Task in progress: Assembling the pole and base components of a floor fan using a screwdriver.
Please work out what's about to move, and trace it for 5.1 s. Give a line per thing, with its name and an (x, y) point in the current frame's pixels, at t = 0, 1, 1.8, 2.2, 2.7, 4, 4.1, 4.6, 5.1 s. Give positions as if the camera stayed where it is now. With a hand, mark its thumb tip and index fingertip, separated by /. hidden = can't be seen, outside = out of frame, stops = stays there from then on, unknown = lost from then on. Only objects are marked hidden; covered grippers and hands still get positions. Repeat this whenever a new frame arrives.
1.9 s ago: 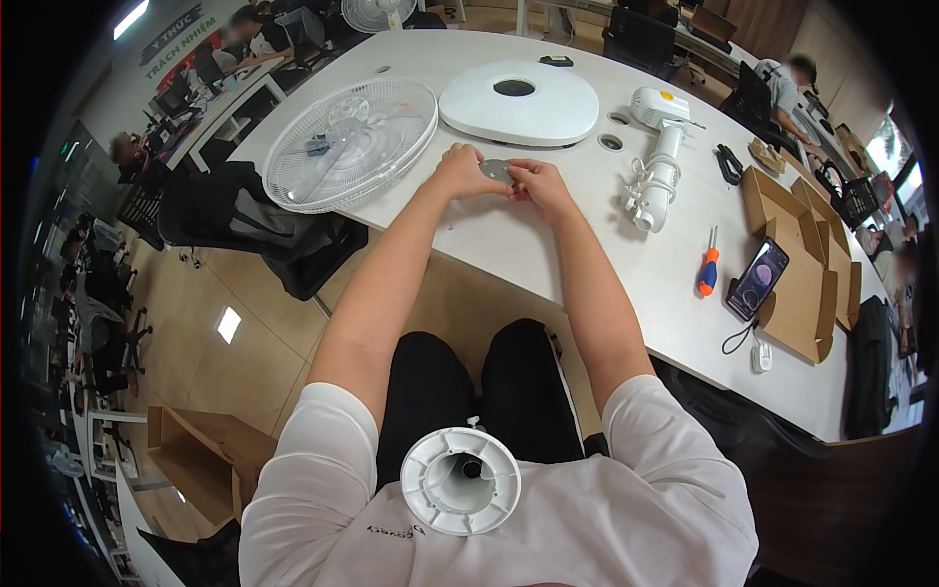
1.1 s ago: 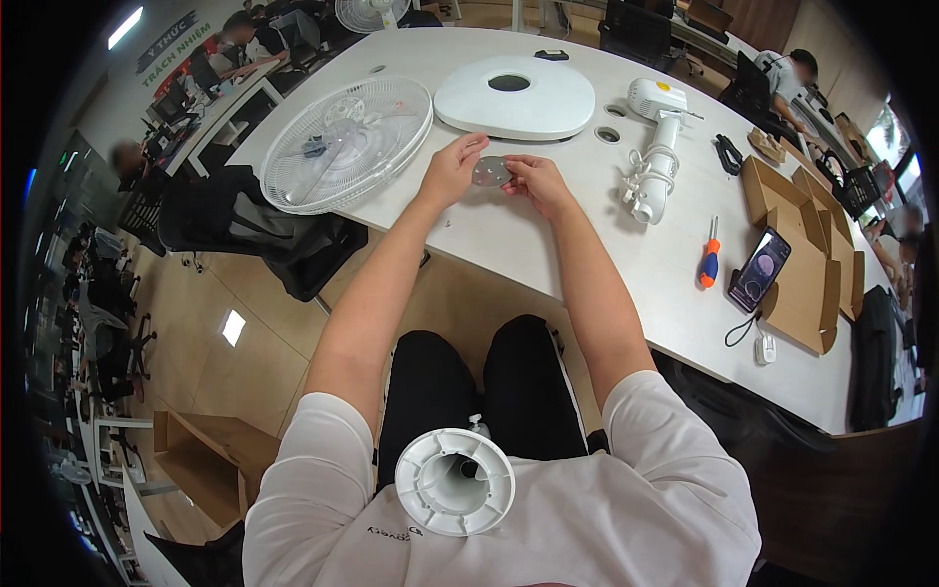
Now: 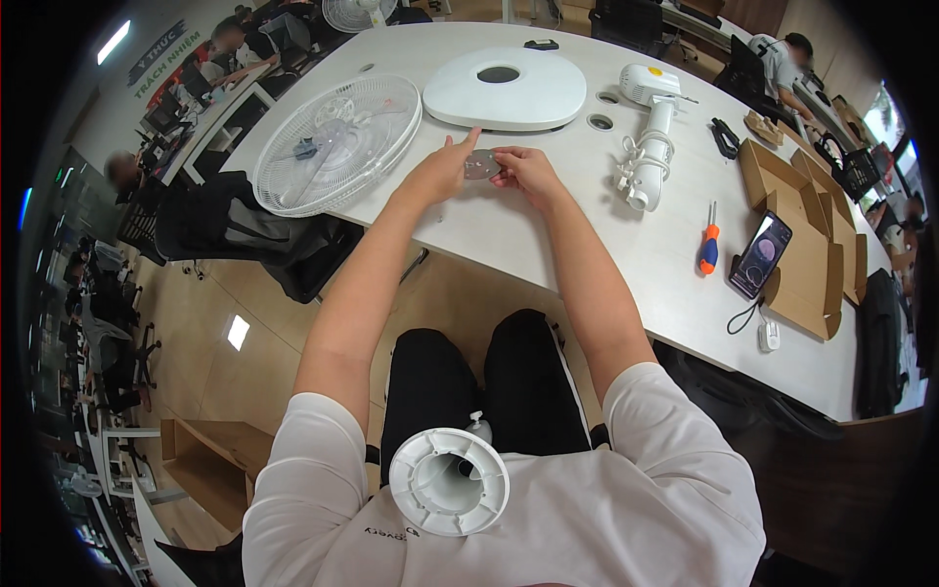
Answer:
round metal plate with holes: (480, 164) (478, 165) (476, 164) (467, 175) (471, 176) (458, 185) (461, 189) (527, 230) (561, 276)
small silver screw: (442, 219) (442, 219) (443, 222) (455, 180) hidden hidden hidden hidden hidden
left hand: (455, 166)/(476, 129) (458, 167)/(455, 158) (441, 217)/(436, 209) (449, 188)/(450, 181) (463, 189)/(468, 184) (479, 209)/(435, 144) (483, 208)/(436, 143) (542, 267)/(516, 152) (568, 319)/(564, 178)
right hand: (496, 154)/(489, 154) (495, 156)/(488, 155) (495, 156)/(489, 154) (485, 169)/(481, 164) (480, 170)/(477, 164) (473, 175)/(466, 172) (479, 175)/(472, 174) (703, 231)/(717, 229) (712, 242)/(721, 246)

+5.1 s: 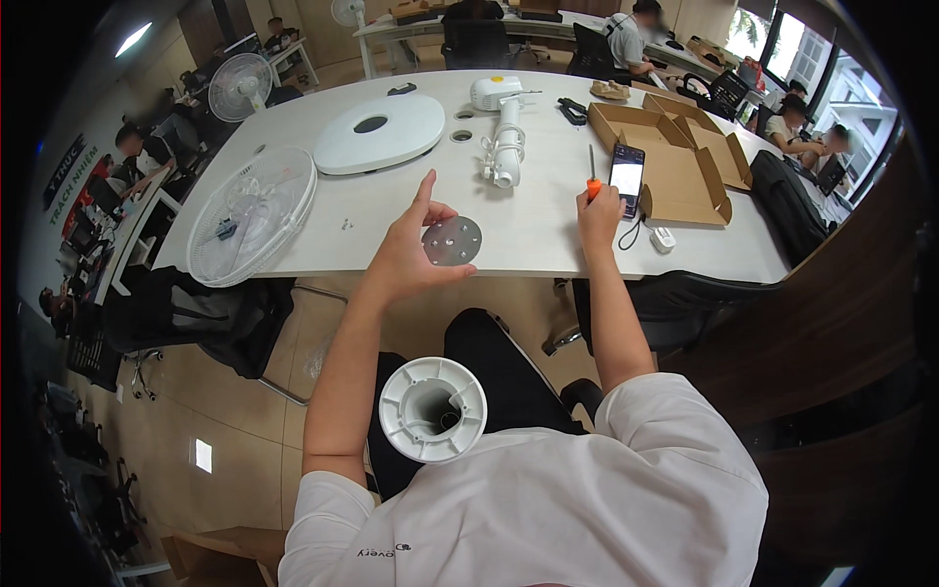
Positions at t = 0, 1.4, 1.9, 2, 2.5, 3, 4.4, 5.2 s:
round metal plate with holes: (452, 241) (396, 454) (388, 437) (384, 433) (329, 394) (323, 406) (383, 392) (399, 415)
white fan pole with flared end: (433, 409) (432, 453) (424, 441) (421, 436) (395, 421) (396, 423) (412, 422) (397, 441)
orange and blue screwdriver: (593, 188) (451, 363) (440, 352) (440, 348) (436, 342) (436, 344) (438, 328) (388, 330)
left hand: (470, 271)/(431, 172) (429, 487)/(362, 354) (424, 481)/(356, 343) (420, 475)/(350, 339) (368, 413)/(272, 316) (365, 429)/(271, 318) (430, 404)/(304, 322) (366, 437)/(335, 343)
right hand: (582, 192)/(592, 193) (425, 395)/(428, 391) (414, 382)/(423, 378) (414, 375)/(425, 374) (409, 368)/(426, 368) (409, 370)/(424, 370) (405, 369)/(431, 358) (386, 383)/(402, 357)

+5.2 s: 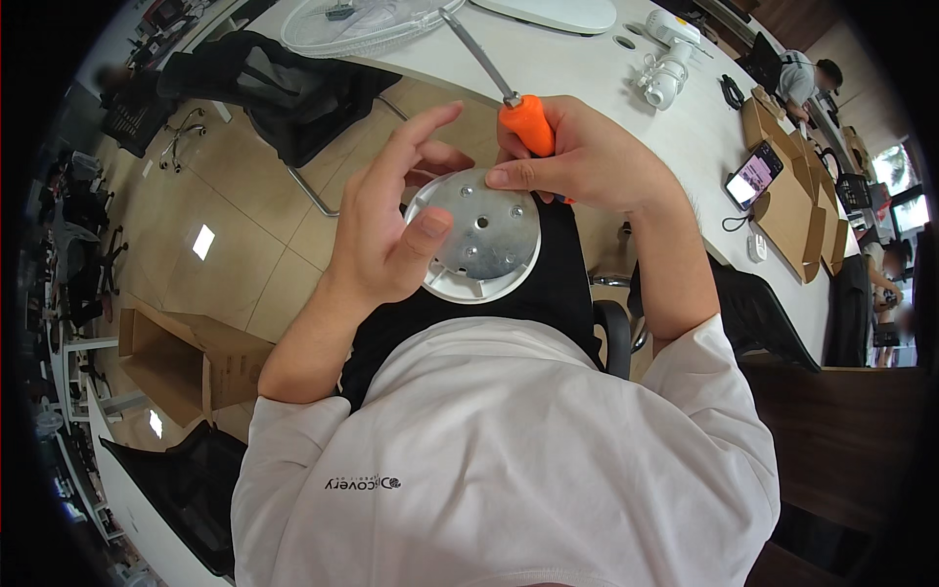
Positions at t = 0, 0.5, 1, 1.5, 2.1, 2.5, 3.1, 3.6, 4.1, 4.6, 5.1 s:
round metal plate with holes: (481, 225) (481, 231) (471, 229) (460, 225) (457, 221) (461, 231) (459, 225) (452, 215) (451, 213) (457, 214) (459, 228)
white fan pole with flared end: (475, 247) (476, 249) (470, 246) (464, 244) (460, 239) (463, 246) (457, 239) (453, 230) (453, 228) (457, 231) (459, 241)
orange and blue screwdriver: (528, 123) (503, 124) (504, 128) (495, 137) (504, 141) (507, 132) (526, 196) (523, 180) (516, 189) (534, 187) (531, 199)
left hand: (451, 215)/(451, 110) (451, 208)/(453, 112) (423, 196)/(433, 122) (402, 177)/(423, 125) (399, 163)/(423, 129) (404, 177)/(427, 140) (410, 172)/(424, 148) (388, 158)/(417, 137) (386, 155)/(424, 134) (439, 256)/(435, 153) (447, 279)/(441, 159)
right hand: (483, 184)/(514, 168) (470, 191)/(510, 160) (467, 188)/(479, 158) (442, 186)/(464, 153) (452, 190)/(463, 166) (451, 186)/(482, 167) (490, 277)/(494, 188) (500, 255)/(469, 169) (487, 260)/(469, 164) (496, 261)/(477, 172) (494, 276)/(484, 187)

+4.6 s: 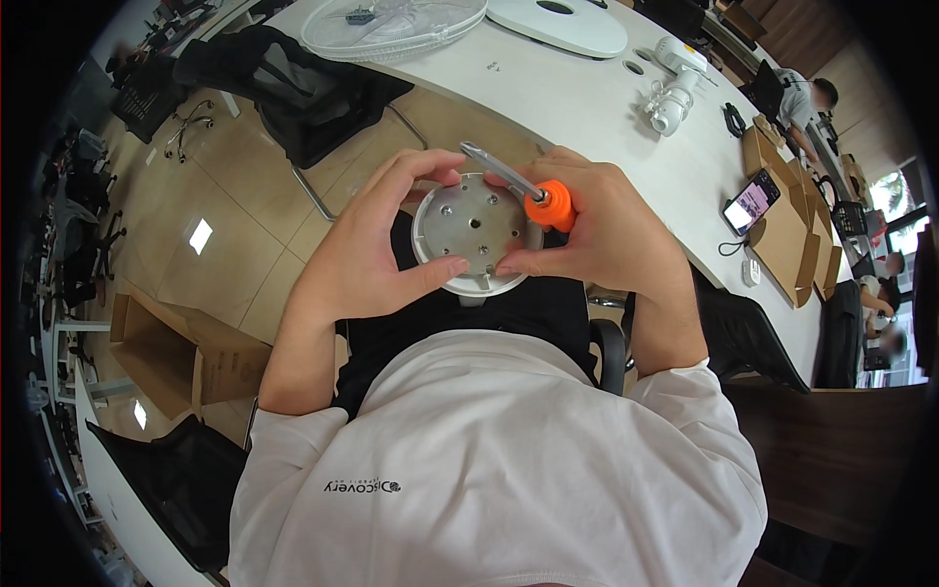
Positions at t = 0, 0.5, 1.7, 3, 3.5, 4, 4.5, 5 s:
round metal plate with holes: (474, 225) (475, 238) (485, 239) (494, 234) stops
white fan pole with flared end: (472, 241) (474, 251) (485, 248) (491, 242) stops
orange and blue screwdriver: (549, 204) (545, 215) (609, 143) (554, 110) (528, 106) (529, 87) (567, 78) (566, 89)
left hand: (452, 264)/(456, 165) (459, 287)/(462, 171) (478, 291)/(480, 179) (488, 283)/(474, 150) (489, 287)/(480, 151) (487, 280)/(473, 150) stops
right hand: (507, 272)/(495, 186) (506, 286)/(501, 201) (561, 184)/(583, 166) (563, 95)/(568, 29) (512, 128)/(550, 29) (523, 87)/outside (570, 70)/outside (562, 90)/(585, 10)

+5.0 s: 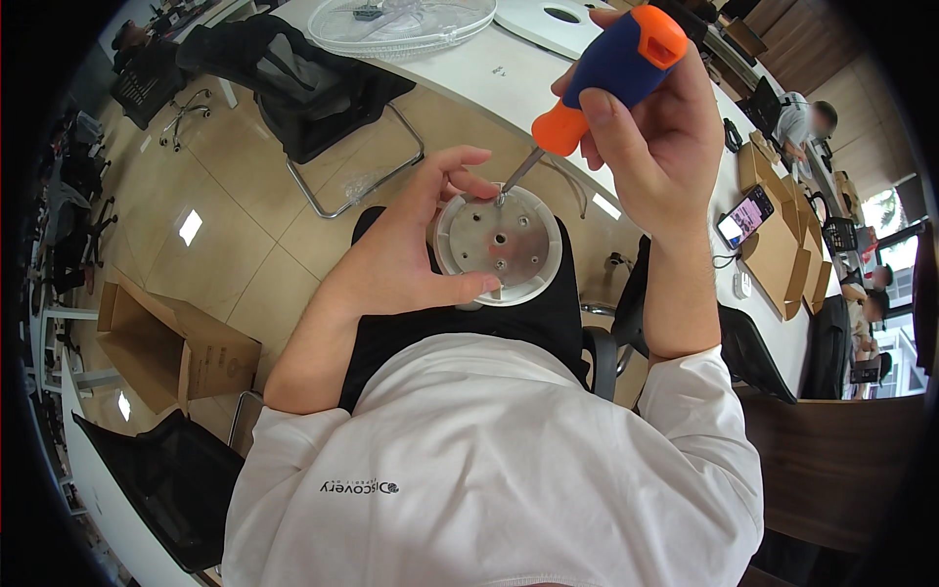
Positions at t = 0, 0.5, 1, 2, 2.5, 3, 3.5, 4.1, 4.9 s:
white fan pole with flared end: (497, 249) (496, 249) (494, 248) (498, 264) (491, 262) (490, 262) (504, 261) stops
orange and blue screwdriver: (585, 103) (584, 112) (585, 119) (555, 92) (545, 93) (509, 90) (513, 85) (556, 68) (555, 97)
left hand: (488, 289)/(482, 154) (486, 287)/(482, 154) (488, 285)/(486, 157) (486, 225)/(495, 208) (485, 221)/(486, 205) (491, 225)/(482, 208) (505, 216)/(512, 180) (514, 206)/(525, 192) (504, 202)/(523, 187)
right hand: (582, 104)/(609, 27) (584, 113)/(609, 29) (578, 133)/(613, 38) (499, 88)/outside (475, 63)/(515, 0) (447, 58)/outside (502, 3)/outside (474, 39)/(515, 2) (526, 55)/(496, 17)

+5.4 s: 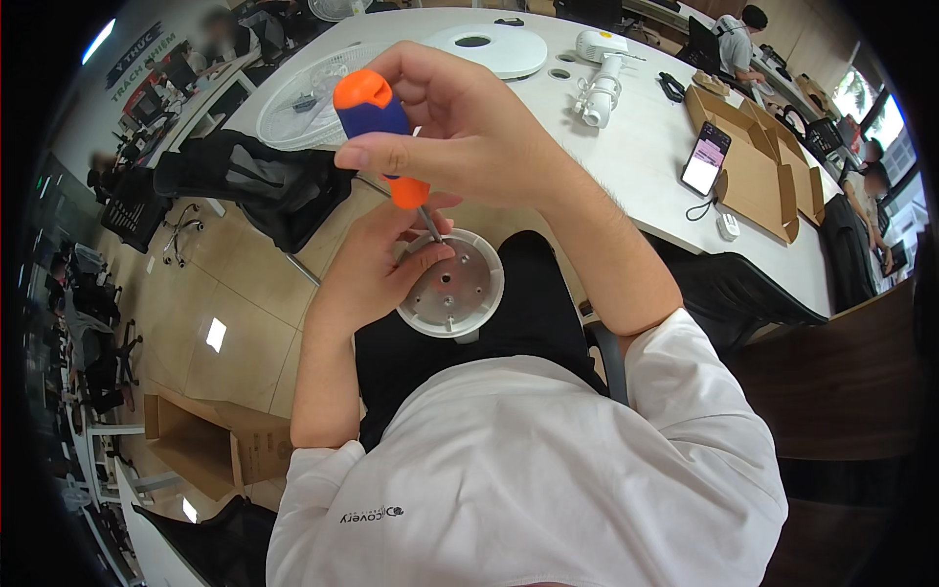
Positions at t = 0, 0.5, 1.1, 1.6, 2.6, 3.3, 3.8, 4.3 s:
round metal plate with holes: (448, 280) (443, 279) (441, 279) (441, 280) (438, 279) (430, 276) stops
orange and blue screwdriver: (392, 151) (400, 150) (418, 137) (387, 153) (380, 156) (375, 147) (356, 154) (354, 158)
left hand: (443, 250)/(451, 211) (436, 245)/(440, 228) (438, 246)/(451, 211) (438, 248)/(449, 214) (430, 243)/(431, 221) (422, 238)/(415, 233) (418, 239)/(430, 201) (421, 241)/(432, 205)
right hand: (352, 168)/(350, 111) (373, 97)/(344, 91) (359, 99)/(371, 55) (325, 146)/(338, 112) (337, 182)/(336, 95) (692, 143)/(713, 125) (691, 164)/(722, 160) (687, 165)/(725, 165)

